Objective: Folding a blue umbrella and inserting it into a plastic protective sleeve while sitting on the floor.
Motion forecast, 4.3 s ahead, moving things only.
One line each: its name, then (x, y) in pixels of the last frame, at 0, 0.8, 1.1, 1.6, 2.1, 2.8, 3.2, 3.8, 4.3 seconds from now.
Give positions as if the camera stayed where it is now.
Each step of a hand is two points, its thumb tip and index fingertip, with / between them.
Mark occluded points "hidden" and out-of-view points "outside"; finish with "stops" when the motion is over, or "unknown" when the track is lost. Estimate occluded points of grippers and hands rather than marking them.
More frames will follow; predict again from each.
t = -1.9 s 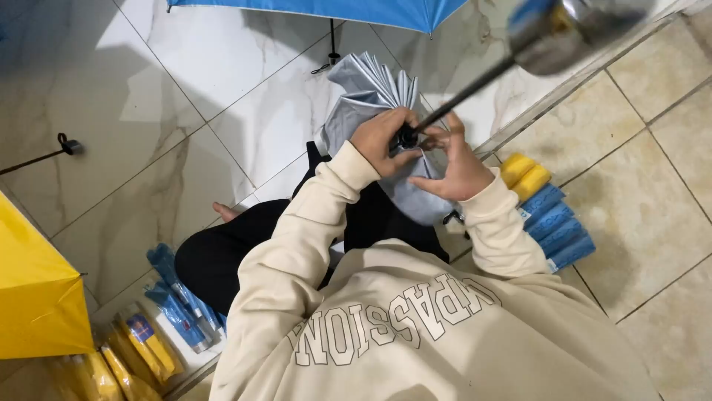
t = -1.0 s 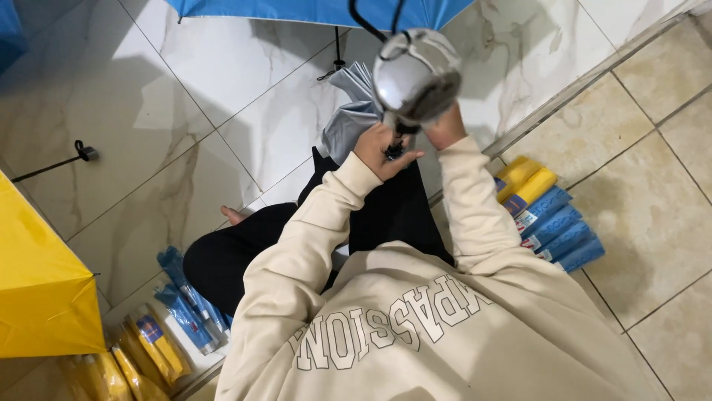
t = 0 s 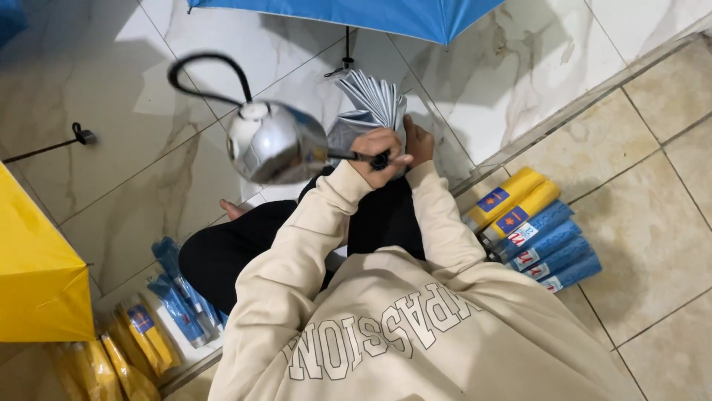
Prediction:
blue and silver folding umbrella: (373, 117) (380, 110) (371, 111) (364, 113) (365, 110) (372, 112) (374, 112) (391, 116) (389, 121)
left hand: (414, 157)/(391, 160) (374, 176)/(378, 162) (366, 137)/(395, 135) (414, 155)/(401, 152) (404, 142)/(400, 143) (423, 154)/(410, 145) (428, 167)/(412, 148) (416, 188)/(396, 154) (404, 153)/(403, 137)
right hand: (408, 118)/(408, 142) (409, 82)/(411, 103) (377, 77)/(394, 94) (378, 80)/(390, 90) (362, 72)/(362, 76) (406, 161)/(417, 139) (389, 176)/(406, 149) (409, 148)/(423, 143) (429, 131)/(428, 152)

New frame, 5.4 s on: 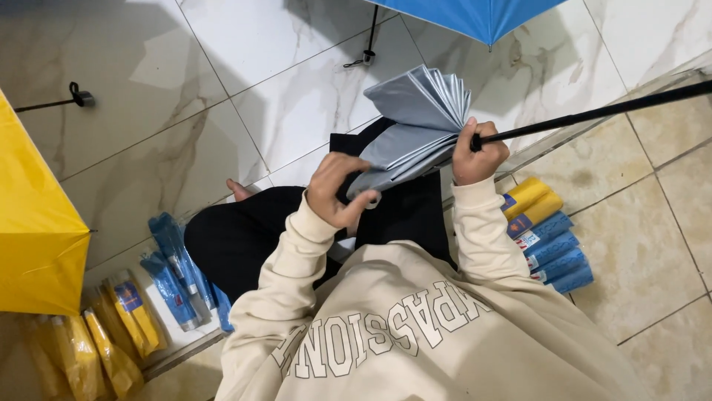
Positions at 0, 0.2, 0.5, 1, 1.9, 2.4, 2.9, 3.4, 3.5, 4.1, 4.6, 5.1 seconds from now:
blue and silver folding umbrella: (428, 128) (425, 129) (422, 137) (383, 136) (309, 203) (249, 160) (261, 154) (302, 189) (303, 188) (304, 183) (306, 189) (309, 187)
left hand: (377, 194)/(369, 169) (401, 205)/(392, 185) (427, 231)/(427, 231) (381, 198)/(373, 190) (315, 186)/(322, 182) (274, 216)/(279, 211) (264, 214)/(266, 211) (281, 175)/(277, 178) (285, 176)/(279, 179) (276, 183)/(264, 186) (247, 203)/(274, 201) (253, 197)/(275, 186)
right hand: (477, 120)/(469, 140) (474, 122)/(466, 141) (474, 121)/(464, 142) (444, 127)/(437, 152) (348, 201)/(349, 209) (316, 228)/(310, 220) (309, 220)/(313, 199) (328, 238)/(353, 247) (328, 231)/(358, 244) (325, 216)/(341, 235) (335, 227)/(346, 236) (343, 230)/(357, 234)

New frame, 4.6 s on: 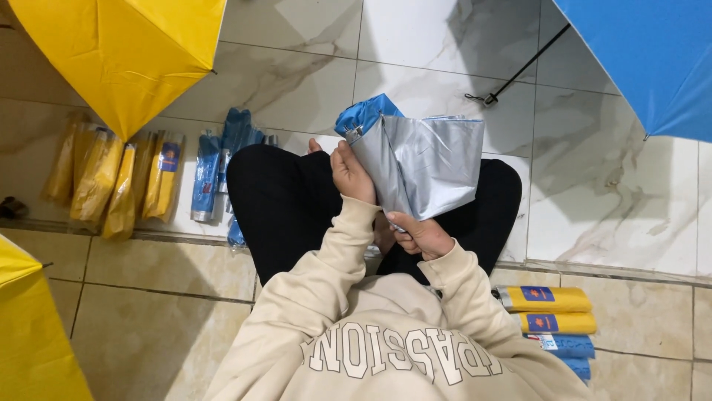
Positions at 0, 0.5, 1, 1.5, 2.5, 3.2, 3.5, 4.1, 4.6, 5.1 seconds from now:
blue and silver folding umbrella: (392, 165) (390, 167) (392, 164) (394, 164) (395, 164) (394, 164) (392, 170) (382, 167) (383, 172) (370, 169)
left hand: (339, 143)/(357, 158) (341, 144)/(362, 148) (362, 152)/(353, 163) (340, 142)/(349, 134) (362, 163)/(352, 173) (398, 178)/(360, 159) (398, 152)/(356, 136) (379, 137)/(359, 132) (381, 135)/(360, 125) (367, 127)/(341, 125)
right hand: (390, 214)/(393, 229) (391, 223)/(402, 234) (403, 221)/(412, 230) (413, 223)/(422, 228) (412, 219)/(421, 224) (401, 228)/(411, 230) (402, 240)/(413, 237) (392, 212)/(391, 219) (382, 234)/(398, 235) (374, 226)/(380, 238)

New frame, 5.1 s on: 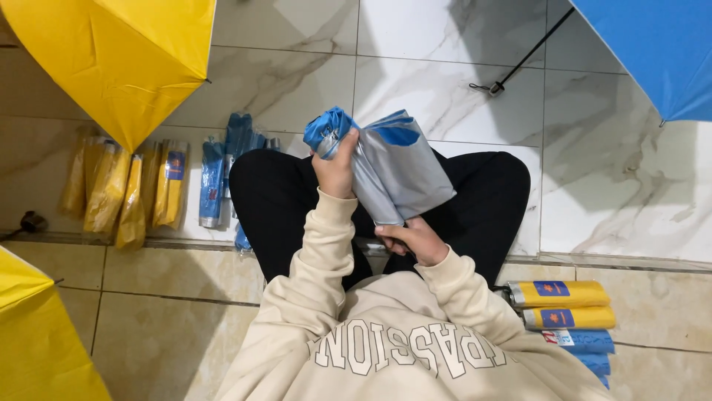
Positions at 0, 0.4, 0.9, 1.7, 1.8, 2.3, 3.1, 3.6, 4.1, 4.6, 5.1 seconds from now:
blue and silver folding umbrella: (370, 170) (373, 171) (380, 168) (388, 158) (389, 157) (380, 159) (379, 169) (383, 172) (356, 196) (354, 196) (350, 181)
left hand: (365, 128)/(339, 126) (367, 124)/(330, 128) (378, 122)/(322, 129) (345, 132)/(346, 128) (349, 140)/(347, 137) (326, 146)/(345, 153) (345, 139)/(354, 126) (349, 131)/(372, 127) (344, 149)/(369, 161) (348, 147)/(361, 177) (341, 151)/(351, 168)
right hand: (377, 228)/(384, 240) (367, 225)/(389, 237) (369, 217)/(394, 237) (390, 204)/(411, 223) (390, 206)/(413, 223) (389, 214)/(412, 228) (391, 223)/(413, 240) (406, 223)/(417, 243) (416, 234)/(390, 253) (392, 229)/(405, 252) (381, 228)/(379, 239)

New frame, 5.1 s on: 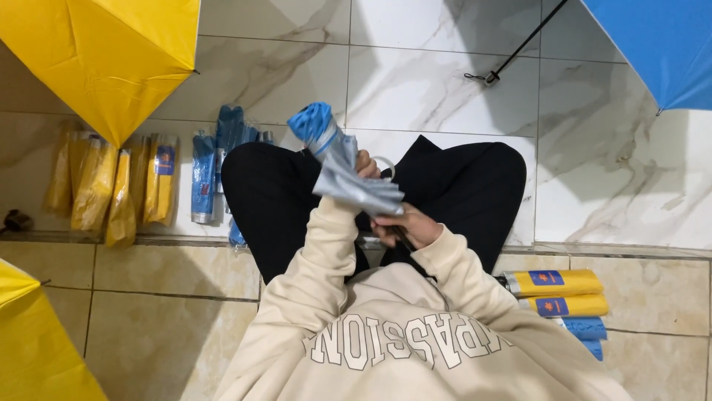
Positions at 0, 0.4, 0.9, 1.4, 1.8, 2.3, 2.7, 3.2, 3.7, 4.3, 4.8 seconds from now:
blue and silver folding umbrella: (345, 173) (365, 153) (366, 154) (369, 157) (376, 157) (379, 158) (372, 153) (380, 151) (374, 152) stops
left hand: (335, 142)/(345, 159) (305, 130)/(330, 133) (319, 136)/(343, 130) (330, 126)/(358, 132) (313, 130)/(346, 133) (335, 134)/(372, 127) (357, 113)/(360, 114) (344, 127)/(365, 115) (352, 169)/(337, 163) (373, 164)/(360, 172) (365, 165)/(354, 169)
right hand: (377, 219)/(375, 230) (375, 187)/(380, 202) (371, 198)/(381, 213) (372, 212)/(386, 223) (379, 212)/(396, 224) (389, 217)/(406, 224) (402, 186)/(386, 169) (376, 198)/(389, 209) (377, 196)/(389, 204) (375, 201)/(389, 207) (379, 213)/(393, 214)

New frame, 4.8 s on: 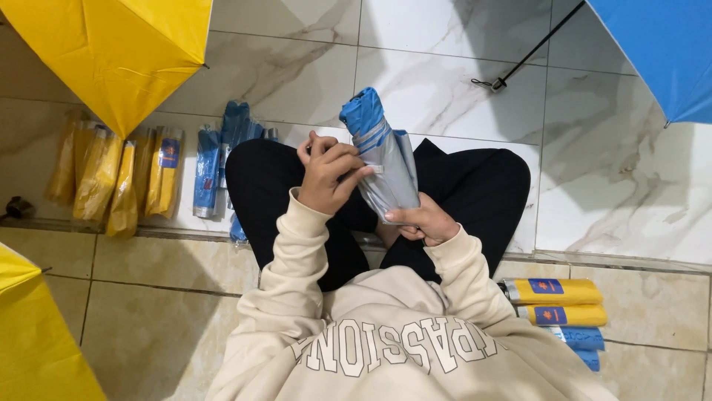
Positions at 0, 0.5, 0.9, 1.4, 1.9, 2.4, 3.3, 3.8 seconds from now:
left hand: (373, 167)/(361, 170) (372, 165)/(360, 175) (369, 168)/(354, 182) (353, 168)/(357, 182) (364, 164)/(357, 162) (334, 155)/(338, 159) (364, 172)/(358, 183) (367, 181)/(363, 190)
right hand: (384, 216)/(398, 217) (385, 219)/(399, 217) (392, 195)/(396, 213) (390, 204)/(404, 213) (386, 210)/(402, 215) (386, 211)/(403, 214) (390, 212)/(406, 215) (393, 220)/(410, 223)

